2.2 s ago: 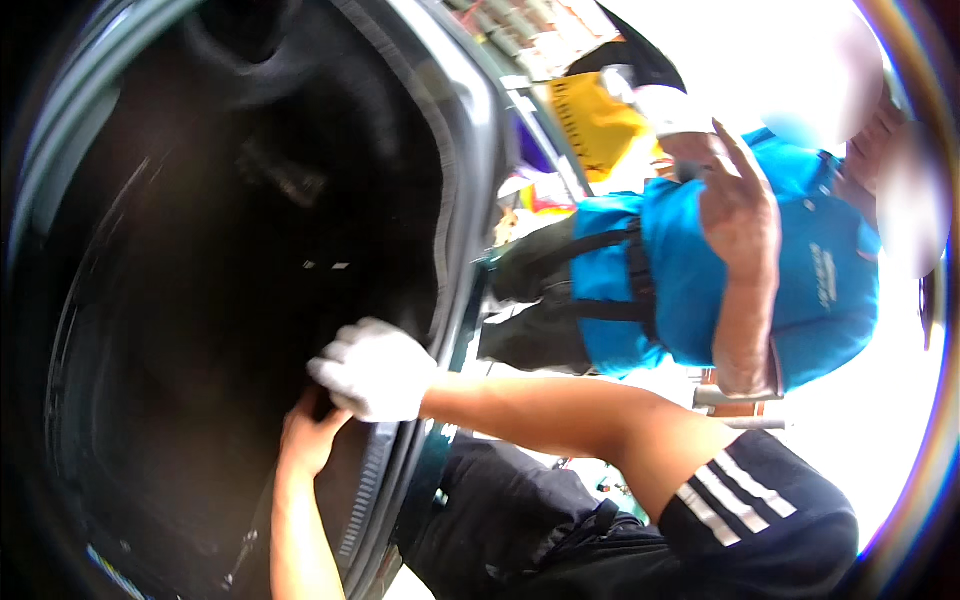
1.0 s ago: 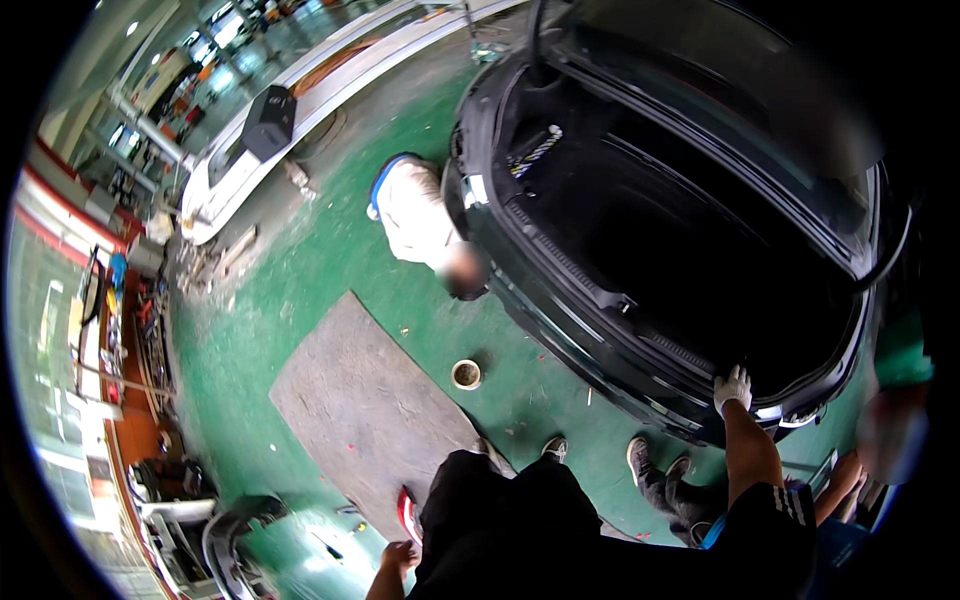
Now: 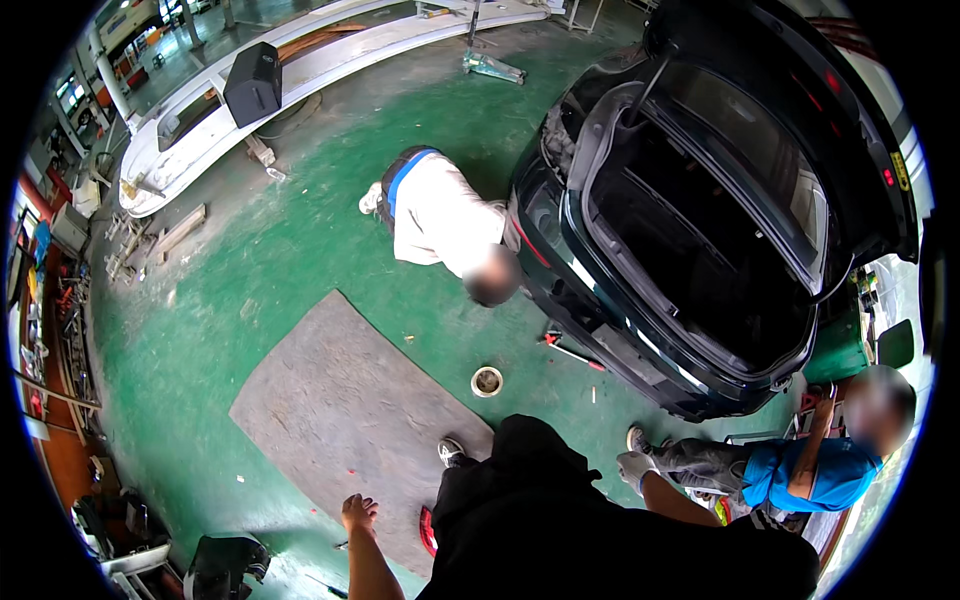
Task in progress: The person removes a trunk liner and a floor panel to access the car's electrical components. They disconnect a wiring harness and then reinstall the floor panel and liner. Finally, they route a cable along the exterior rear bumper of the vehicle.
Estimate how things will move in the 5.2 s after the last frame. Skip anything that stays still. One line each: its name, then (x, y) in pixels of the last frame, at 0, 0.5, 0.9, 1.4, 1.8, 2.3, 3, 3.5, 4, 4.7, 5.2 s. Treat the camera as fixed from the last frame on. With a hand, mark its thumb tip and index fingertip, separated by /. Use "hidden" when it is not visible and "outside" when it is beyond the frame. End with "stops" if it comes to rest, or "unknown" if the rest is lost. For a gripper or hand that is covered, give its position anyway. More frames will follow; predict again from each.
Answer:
left hand: (358, 495)/(360, 493) (371, 535)/(377, 537) (283, 474)/(288, 476) (250, 377)/(253, 381) (244, 214)/(248, 214) (293, 238)/(295, 237) (336, 244)/(341, 243) (308, 244)/(305, 247) (329, 223)/(323, 225) (330, 221)/(322, 221) (324, 231)/(318, 234)
right hand: (619, 461)/(613, 460) (539, 422)/(539, 428) (431, 303)/(434, 313) (484, 432)/(485, 439) (355, 452)/(353, 459) (368, 442)/(368, 441) (358, 432)/(358, 428) (385, 425)/(385, 424) (385, 421)/(385, 421) (379, 422)/(377, 422) (390, 426)/(385, 422)

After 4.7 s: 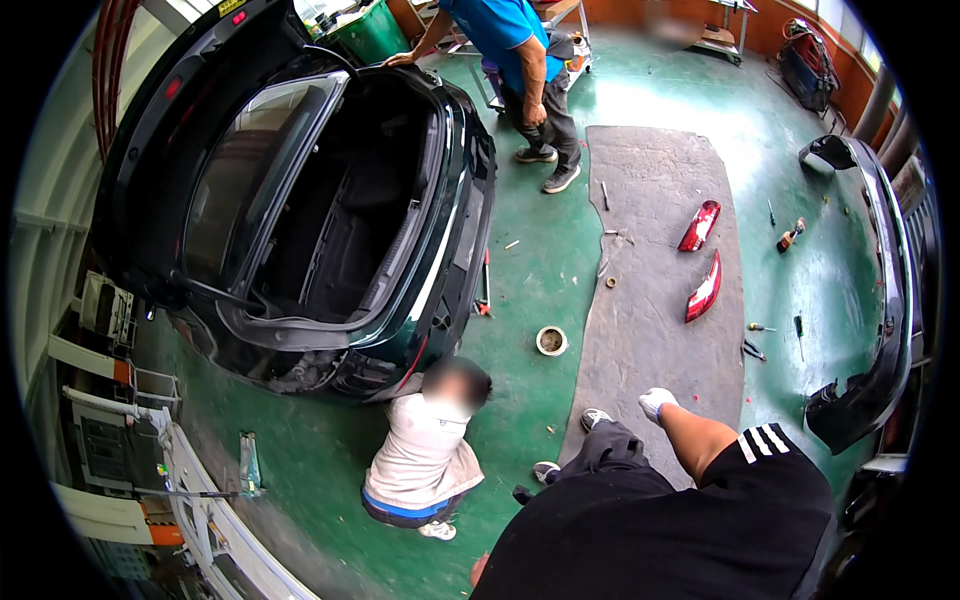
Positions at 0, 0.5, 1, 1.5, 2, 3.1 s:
left hand: (489, 550)/(493, 557) (502, 550)/(508, 554) (510, 544)/(515, 544) (530, 550)/(537, 551) (506, 557)/(512, 557) (471, 526)/(477, 529)
right hand: (646, 400)/(647, 402) (643, 391)/(642, 398) (642, 387)/(641, 388) (628, 379)/(628, 381) (648, 403)/(646, 405) (629, 399)/(634, 401)

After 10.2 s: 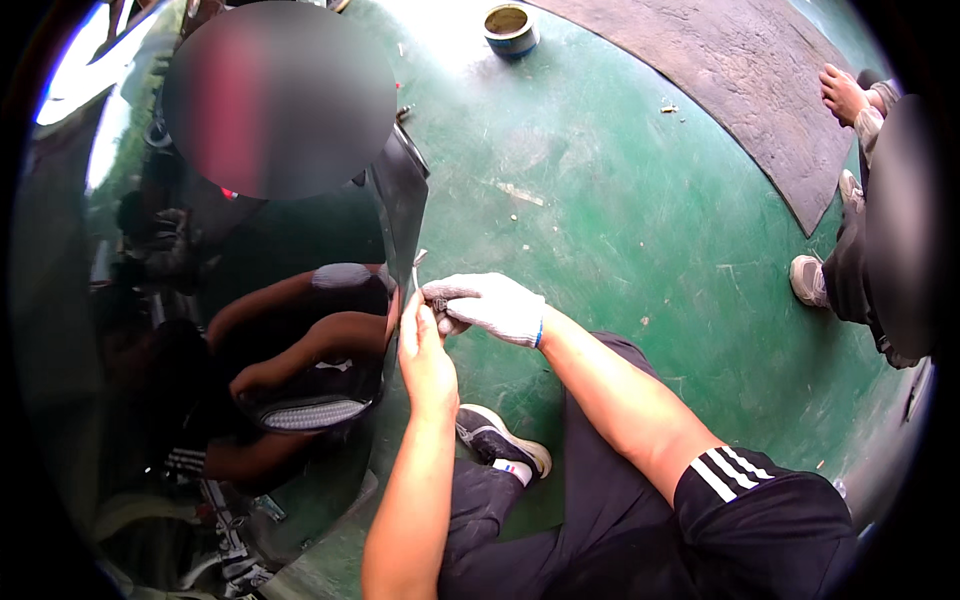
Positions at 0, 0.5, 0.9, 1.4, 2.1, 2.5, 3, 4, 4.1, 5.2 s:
left hand: (422, 309)/(423, 289) (421, 314)/(429, 290) (431, 309)/(434, 286) (439, 314)/(440, 297) (436, 312)/(439, 294) (435, 311)/(438, 293) (436, 311)/(437, 293) (443, 320)/(434, 301) (443, 321)/(435, 302) (440, 328)/(440, 318)
right hand: (452, 306)/(429, 296) (451, 318)/(436, 294) (453, 314)/(442, 292) (455, 313)/(445, 296) (452, 313)/(441, 297) (452, 313)/(442, 296) (452, 311)/(442, 294) (461, 312)/(453, 292) (460, 311)/(452, 292) (445, 318)/(449, 315)

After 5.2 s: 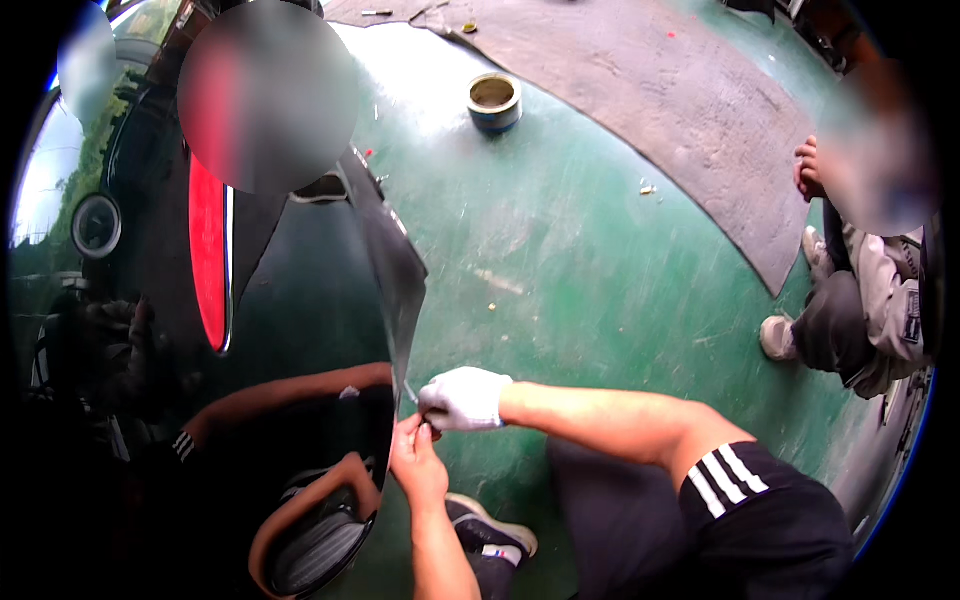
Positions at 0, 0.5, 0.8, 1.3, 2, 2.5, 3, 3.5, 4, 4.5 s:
left hand: (424, 426)/(423, 415) (428, 411)/(422, 397) (430, 402)/(425, 394) (413, 403)/(410, 398) (408, 407)/(401, 401) (416, 406)/(413, 396) (413, 406)/(419, 392) (414, 411)/(428, 399) stops
right hand: (432, 419)/(434, 413) (563, 303)/(558, 283) (721, 178)/(725, 154) (640, 404)/(660, 392) (641, 399)/(649, 393) (731, 204)/(740, 174) (573, 438)/(568, 408) (574, 447)/(570, 415) (585, 434)/(581, 404) (584, 432)/(579, 402)

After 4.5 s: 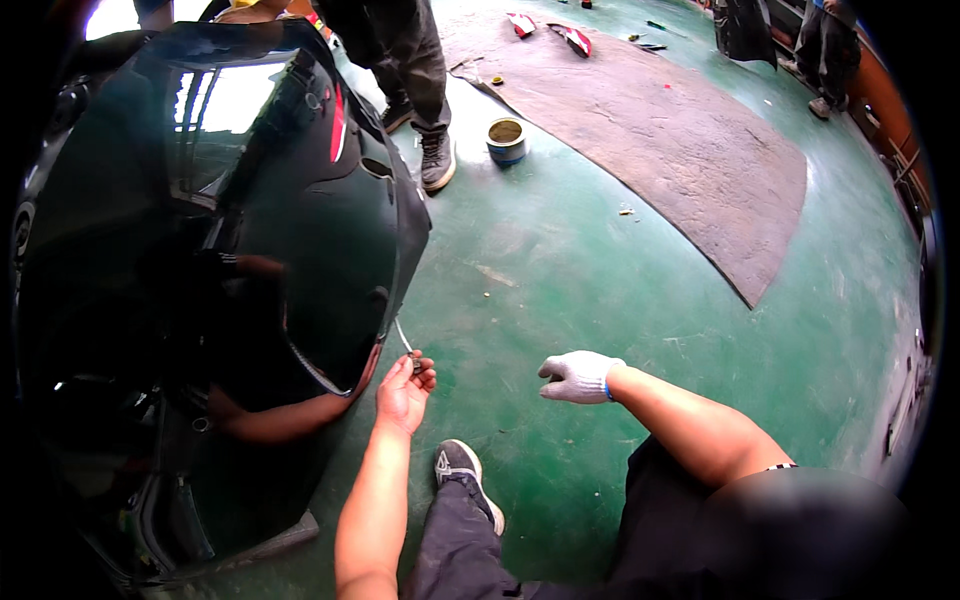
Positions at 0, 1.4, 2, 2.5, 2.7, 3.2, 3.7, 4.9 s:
flat metal pry tool: hidden hidden hidden (808, 68) (631, 273) (478, 426) (471, 406) hidden
right hand: (546, 392)/(546, 373) (572, 339)/(573, 322) (827, 73)/(827, 85) (783, 75)/(763, 73) (607, 291)/(593, 281) (457, 391)/(449, 366) (440, 387)/(438, 362) (518, 362)/(518, 343)

